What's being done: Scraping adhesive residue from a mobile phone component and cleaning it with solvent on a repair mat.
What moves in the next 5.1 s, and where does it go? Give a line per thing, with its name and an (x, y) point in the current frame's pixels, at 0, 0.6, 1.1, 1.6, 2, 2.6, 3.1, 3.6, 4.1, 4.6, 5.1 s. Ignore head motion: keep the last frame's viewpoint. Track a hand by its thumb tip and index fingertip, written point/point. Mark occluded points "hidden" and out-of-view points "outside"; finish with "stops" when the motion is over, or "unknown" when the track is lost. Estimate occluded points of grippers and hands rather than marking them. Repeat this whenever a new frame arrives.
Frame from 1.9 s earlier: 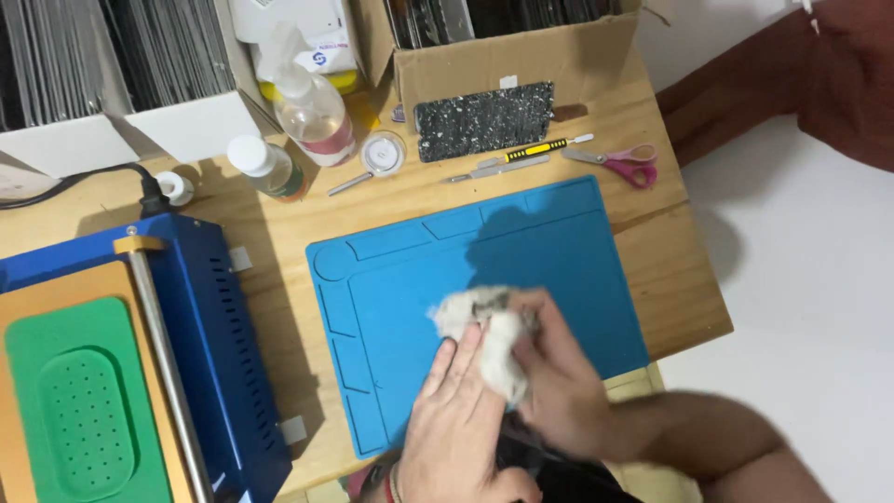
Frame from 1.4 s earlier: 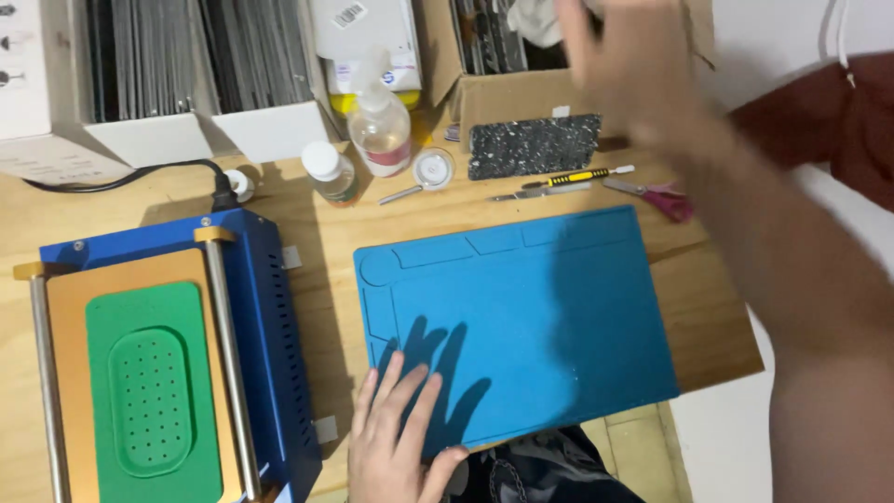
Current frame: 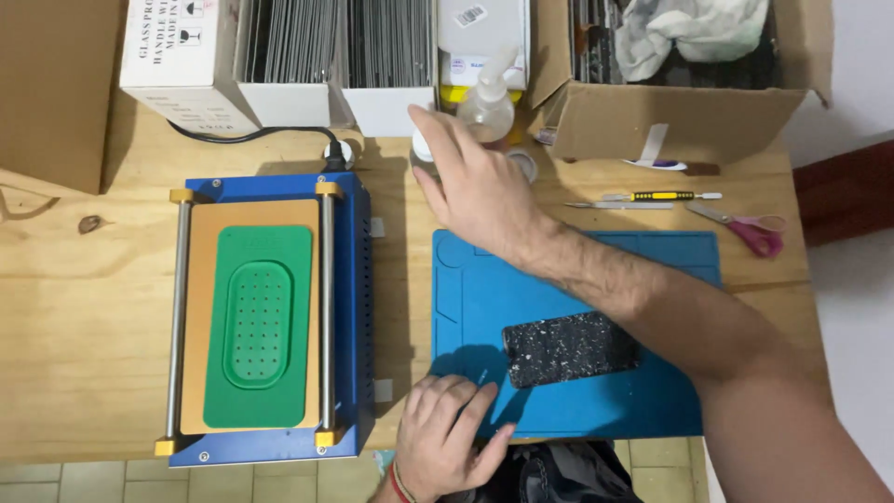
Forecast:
small solvent bottle with green label: (425, 158) (586, 449) (570, 466) (554, 483) (556, 464) (671, 365) (593, 362) (577, 377) (663, 354) (624, 333) (564, 367)
white bottle cap: (423, 144) (584, 471) outside (555, 477) (571, 441) (496, 431) stops
left hand: (511, 427)/(493, 388) (564, 487)/(591, 449) outside (610, 499)/(555, 403) (558, 479)/(548, 429) (501, 431)/(493, 421) (505, 430)/(496, 418) stops
right hand: (416, 175)/(418, 120) (603, 502)/(568, 405) outside outside/(548, 484) (527, 498)/(526, 444) (668, 385)/(680, 347) (609, 376)/(602, 350) (594, 390)/(586, 364) (669, 369)/(666, 340) (638, 346)/(625, 324) (584, 366)/(570, 356)

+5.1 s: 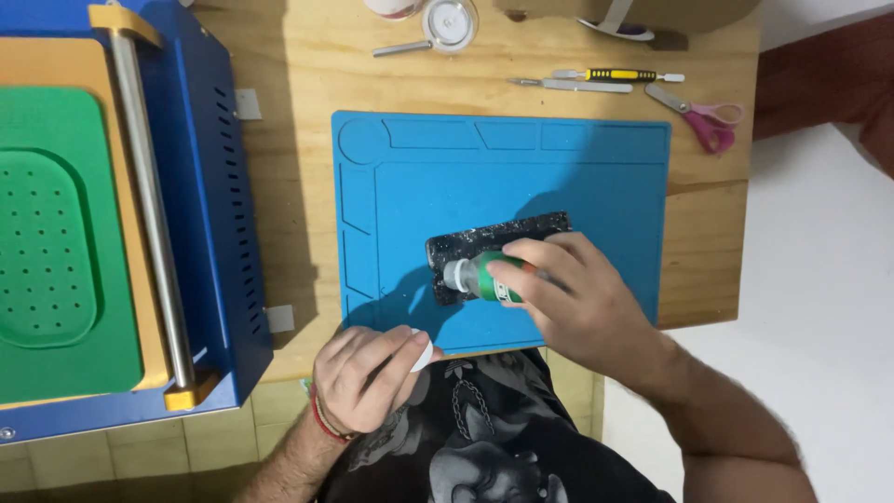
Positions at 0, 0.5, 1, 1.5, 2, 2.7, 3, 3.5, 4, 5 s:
small solvent bottle with green label: (497, 278) (604, 280) (610, 270) (545, 242) (525, 268) (584, 277) (552, 265) (531, 346) (469, 379) (514, 349)
white bottle cap: (422, 352) (423, 348) (426, 348) (428, 349) (425, 350) (426, 350) (428, 350) (496, 382) (500, 375) (521, 292)
left hand: (434, 346)/(423, 336) (440, 346)/(428, 338) (438, 346)/(425, 337) (436, 345)/(424, 336) (437, 345)/(425, 336) (439, 348)/(426, 337) (437, 347)/(424, 335) (487, 398)/(479, 360) (438, 383)/(449, 341) (476, 408)/(428, 260)
right hand: (519, 276)/(505, 267) (622, 292)/(610, 269) (625, 279)/(612, 254) (565, 251)/(552, 230) (542, 272)/(523, 259) (597, 286)/(573, 270) (560, 277)/(539, 265) (535, 372)/(518, 315) (492, 368)/(437, 371) (536, 361)/(464, 339)

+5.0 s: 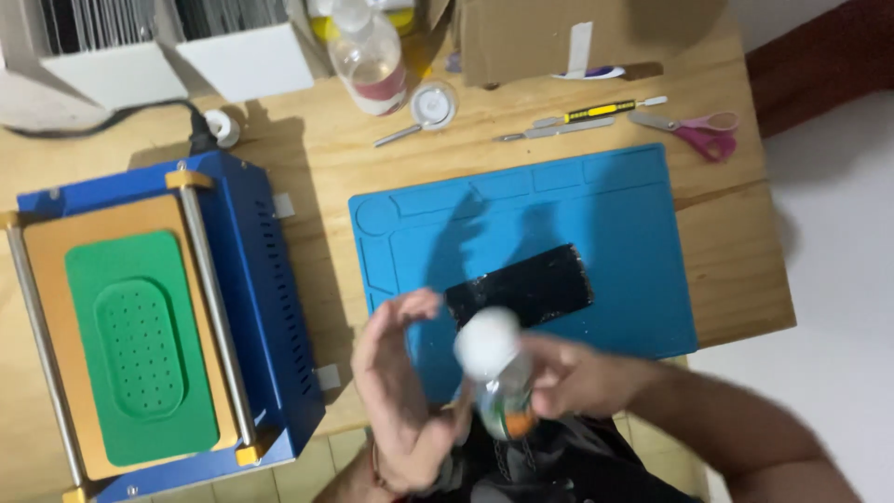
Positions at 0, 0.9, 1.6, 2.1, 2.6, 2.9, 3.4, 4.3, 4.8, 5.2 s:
black phone screen panel: (520, 291) (520, 291) (503, 286) (477, 256) (454, 260) stops
small solvent bottle with green label: (504, 393) (305, 152) stops
white bottle cap: (487, 342) (269, 116) (269, 116) (269, 116) hidden hidden hidden hidden hidden hidden
yellow and black metal spudger: (599, 110) (599, 110) (592, 111) (583, 113) (588, 175) (597, 164) (594, 161) (588, 164) stops
left hand: (454, 453)/(409, 323) (516, 380)/(509, 373) (512, 322)/(484, 244) (443, 279)/(457, 205) (523, 297)/(501, 203) (493, 338)/(449, 263) (548, 377)/(503, 284) (477, 351)/(386, 278) (466, 293)/(382, 224) (461, 302)/(383, 232)
right hand: (530, 402)/(470, 386) (415, 167)/(414, 146) (589, 116)/(595, 103) (578, 108)/(576, 111) (554, 200)/(562, 195) (566, 188)/(579, 174) (563, 180)/(571, 180) (557, 188)/(563, 186) stops

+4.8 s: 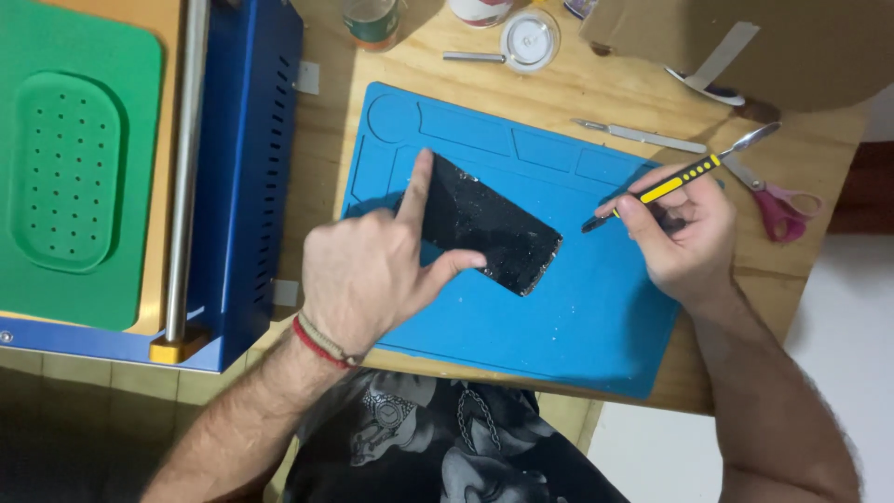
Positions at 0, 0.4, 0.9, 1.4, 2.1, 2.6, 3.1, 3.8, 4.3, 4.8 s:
black phone screen panel: (482, 224) (482, 224) (482, 224) (482, 219) (481, 221) (472, 250) (477, 251) (496, 279) (484, 255) (477, 261)
yellow and black metal spudger: (666, 186) (666, 184) (673, 183) (640, 214) (643, 206) (736, 182) (743, 176) (706, 183) (647, 223) (670, 202)
left hand: (484, 266)/(423, 152) (475, 273)/(420, 160) (445, 309)/(386, 230) (512, 286)/(517, 202) (515, 287)/(520, 203) (510, 304)/(507, 212) (442, 248)/(423, 243) (531, 343)/(575, 264) (528, 343)/(525, 244) (581, 393)/(571, 267)
right hand: (620, 197)/(626, 195) (619, 199)/(628, 194) (624, 194)/(636, 190) (575, 229)/(602, 223) (572, 227)/(596, 226) (666, 184)/(688, 182) (670, 184)/(692, 177) (634, 193)/(660, 190) (579, 245)/(607, 232) (605, 219)/(628, 211)

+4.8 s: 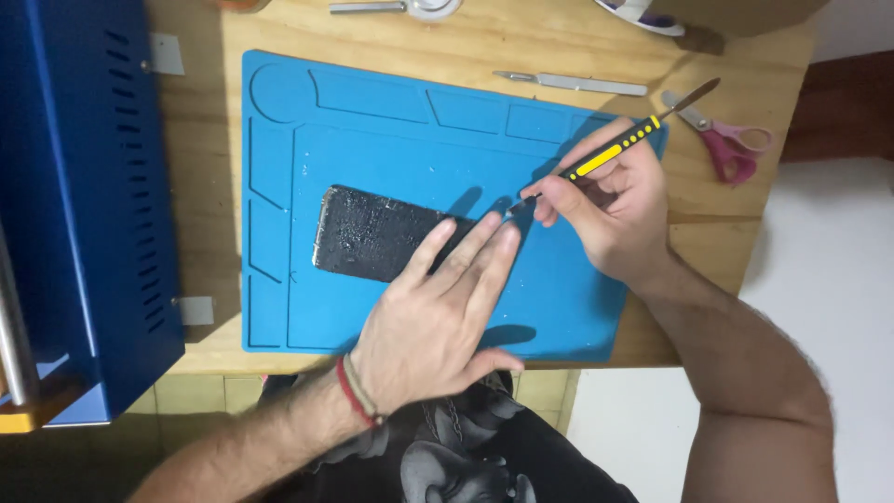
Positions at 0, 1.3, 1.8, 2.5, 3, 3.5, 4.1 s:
black phone screen panel: (408, 245) (383, 233) (384, 232) (384, 226) (385, 240) stops
yellow and black metal spudger: (608, 154) (547, 215) (542, 230) (614, 173) (566, 213) (610, 208) (577, 301)
left hand: (535, 373)/(512, 239) (446, 298)/(450, 217) (448, 300)/(448, 216) (451, 307)/(449, 216) (454, 316)/(458, 221) stops
right hand: (544, 181)/(568, 168) (487, 235)/(516, 226) (483, 248)/(504, 239) (538, 192)/(552, 192) (493, 240)/(519, 233) (535, 220)/(564, 195) (541, 262)/(524, 251)

